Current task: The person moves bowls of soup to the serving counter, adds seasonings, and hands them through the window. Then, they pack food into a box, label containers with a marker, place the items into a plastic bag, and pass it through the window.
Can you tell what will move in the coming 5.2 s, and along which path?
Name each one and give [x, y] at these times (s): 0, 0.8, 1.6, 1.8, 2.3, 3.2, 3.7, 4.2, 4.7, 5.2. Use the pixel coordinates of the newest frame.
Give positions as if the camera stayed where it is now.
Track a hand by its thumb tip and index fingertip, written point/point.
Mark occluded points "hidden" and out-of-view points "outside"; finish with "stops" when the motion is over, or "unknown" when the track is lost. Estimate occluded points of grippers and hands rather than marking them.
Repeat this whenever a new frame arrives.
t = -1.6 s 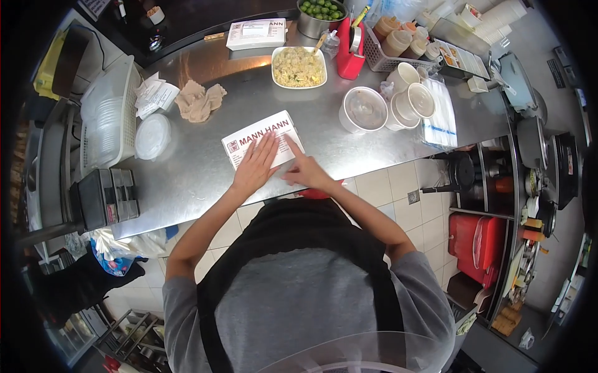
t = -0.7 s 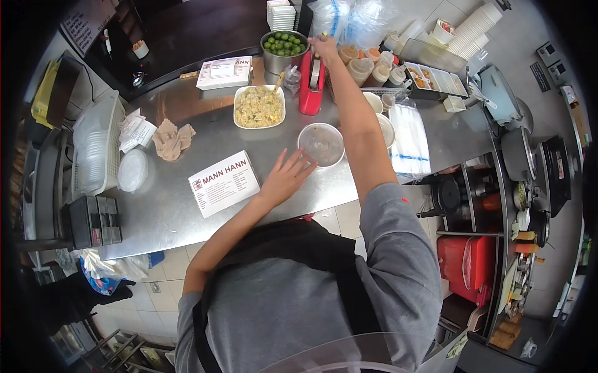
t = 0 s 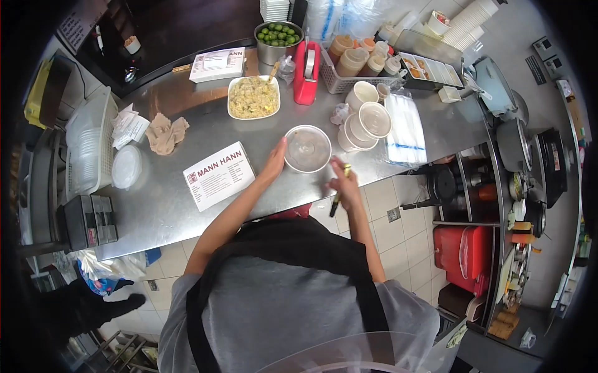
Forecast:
yellow marker pen: [342, 185] [340, 177] [432, 181] [393, 162] [339, 153] [295, 139] stops
black marker cap: [334, 208] [315, 198] [274, 122] [262, 121] [252, 152] stops
large white tub with clear lid: [307, 149] [298, 157] [298, 157] [298, 157] [291, 156] [285, 151] stops
left hand: [286, 141]/[286, 140] [321, 204]/[307, 215] [282, 143]/[272, 130] [273, 134]/[260, 126] [277, 166]/[259, 159] stops
right hand: [333, 164]/[337, 155] [347, 152]/[343, 183] [460, 190]/[438, 159] [412, 156]/[391, 145] [338, 140]/[329, 140] [277, 147]/[287, 149] [279, 144]/[288, 148] stops

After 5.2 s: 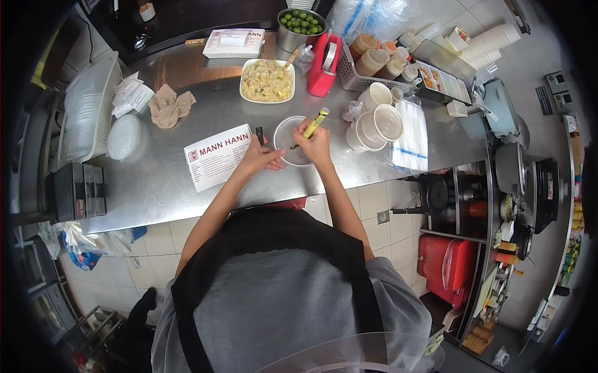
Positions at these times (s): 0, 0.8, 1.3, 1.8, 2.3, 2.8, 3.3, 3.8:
yellow marker pen: [313, 126] [320, 124] [317, 123] [434, 143] [414, 121] [354, 120] [329, 121] [330, 118]
black marker cap: [260, 135] [260, 135] [260, 135] [296, 104] [340, 97] [269, 125] stops
small lidded paper tub: [385, 124] [385, 124] [385, 124] [388, 125] [368, 122] [306, 139] stops
left hand: [284, 151]/[266, 141] [284, 150]/[265, 142] [284, 151]/[266, 142] [314, 128]/[296, 112] [356, 121]/[346, 101] [293, 143]/[277, 131] stops
right hand: [296, 131]/[304, 136] [301, 129]/[308, 134] [301, 128]/[308, 133] [435, 126]/[428, 130] [418, 112]/[409, 116] [320, 105]/[331, 111] [304, 120]/[317, 124] [310, 119]/[320, 124]

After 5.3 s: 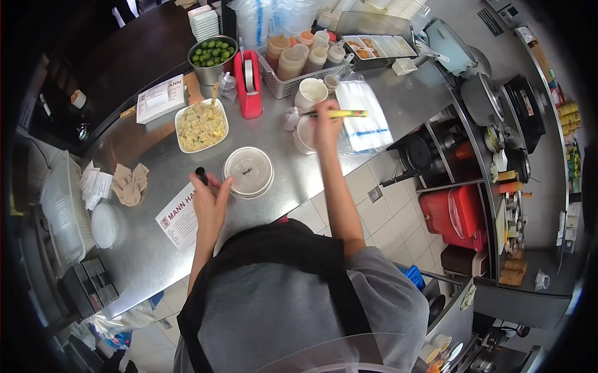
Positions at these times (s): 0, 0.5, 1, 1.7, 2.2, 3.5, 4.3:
yellow marker pen: [337, 114] [357, 133] [322, 132] [322, 131] [322, 131] [325, 129] [348, 143]
black marker cap: [202, 175] [316, 186] [315, 178] [315, 178] [315, 177] [315, 177] [312, 169]
small lidded paper tub: [306, 136] [309, 148] [305, 151] stops
left hand: [229, 181]/[209, 179] [307, 190]/[310, 179] [305, 178]/[306, 176] [305, 178]/[305, 173] [303, 177]/[304, 173] [304, 176]/[304, 174] [315, 179]/[307, 168]
right hand: [317, 102]/[322, 109] [342, 121]/[343, 130] [304, 136]/[314, 139] [306, 136]/[314, 140] [306, 136]/[314, 139] [311, 132]/[317, 136] [321, 142]/[335, 150]

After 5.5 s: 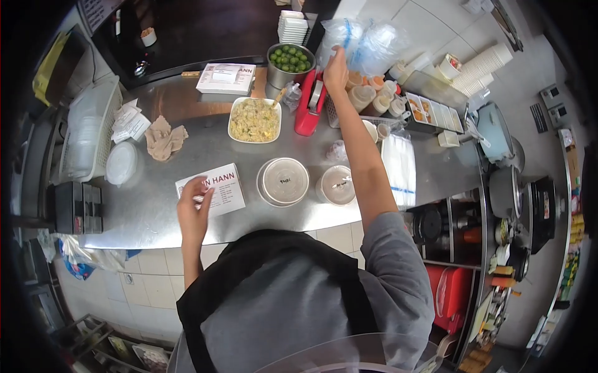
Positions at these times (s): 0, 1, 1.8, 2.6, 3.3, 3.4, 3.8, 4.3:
red carrier bag: hidden [273, 235] [273, 235] [273, 242] [252, 305] [248, 306] [258, 330] [233, 350]
left hand: [212, 190]/[205, 180] [299, 302]/[295, 299] [268, 271]/[270, 272] [273, 262]/[255, 251] [229, 348]/[220, 346] [229, 349]/[223, 348] [258, 342]/[254, 333] outside
right hand: [332, 58]/[337, 49] [217, 259]/[202, 233] [337, 152]/[338, 145] [279, 236]/[273, 229] [267, 263]/[263, 262] [269, 261]/[264, 263] [260, 304]/[252, 302] [251, 289]/[226, 270]

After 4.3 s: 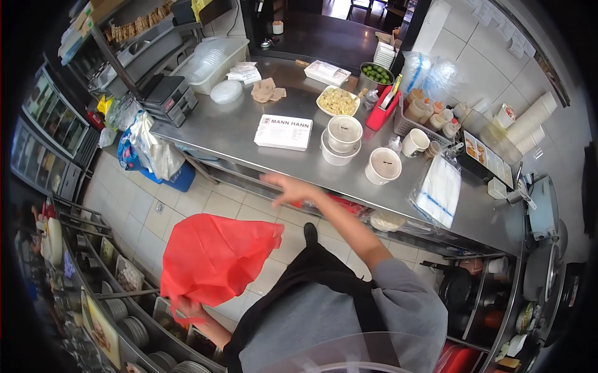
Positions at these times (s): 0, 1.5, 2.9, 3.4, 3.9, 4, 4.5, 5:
large white tub with clear lid: [339, 146] [339, 146] [339, 146] [339, 146] [339, 146] [339, 146] [339, 146] [335, 133]
red carrier bag: [214, 258] [230, 201] [219, 117] [221, 124] [235, 127] [235, 122] [232, 122] [228, 119]
left hand: [172, 286]/[174, 272] [200, 289]/[198, 274] [189, 153]/[184, 136] [207, 127]/[212, 117] [210, 137]/[212, 125] [203, 129]/[204, 114] [198, 133]/[199, 119] [197, 124]/[202, 114]
right hand: [274, 206]/[264, 179] [255, 143]/[248, 139] [231, 83]/[229, 77] [241, 118]/[240, 114] [253, 118]/[253, 114] [251, 116]/[251, 113] [349, 153]/[351, 158] [347, 135]/[346, 137]

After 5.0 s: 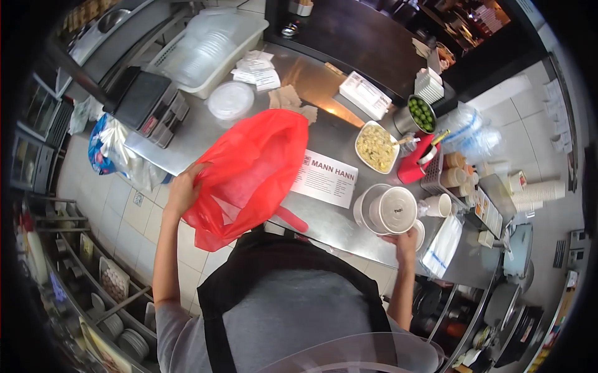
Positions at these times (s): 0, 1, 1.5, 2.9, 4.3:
large white tub with clear lid: [377, 209] [261, 167] [253, 158] [253, 135] [253, 135]
small lidded paper tub: [395, 210] [267, 159] [257, 145] [250, 122] [250, 122]
small lidded paper tub: [418, 234] [418, 234] [418, 234] [418, 234] [213, 167]
red carrier bag: [247, 177] [230, 174] [238, 180] [253, 165] [231, 163]
left hand: [200, 181]/[206, 166] [188, 180]/[188, 166] [244, 215]/[248, 184] [211, 186]/[215, 171] [194, 195]/[190, 157]
right hand: [395, 223]/[390, 220] [280, 160]/[279, 165] [273, 153]/[270, 157] [379, 189]/[388, 184] [217, 192]/[202, 154]

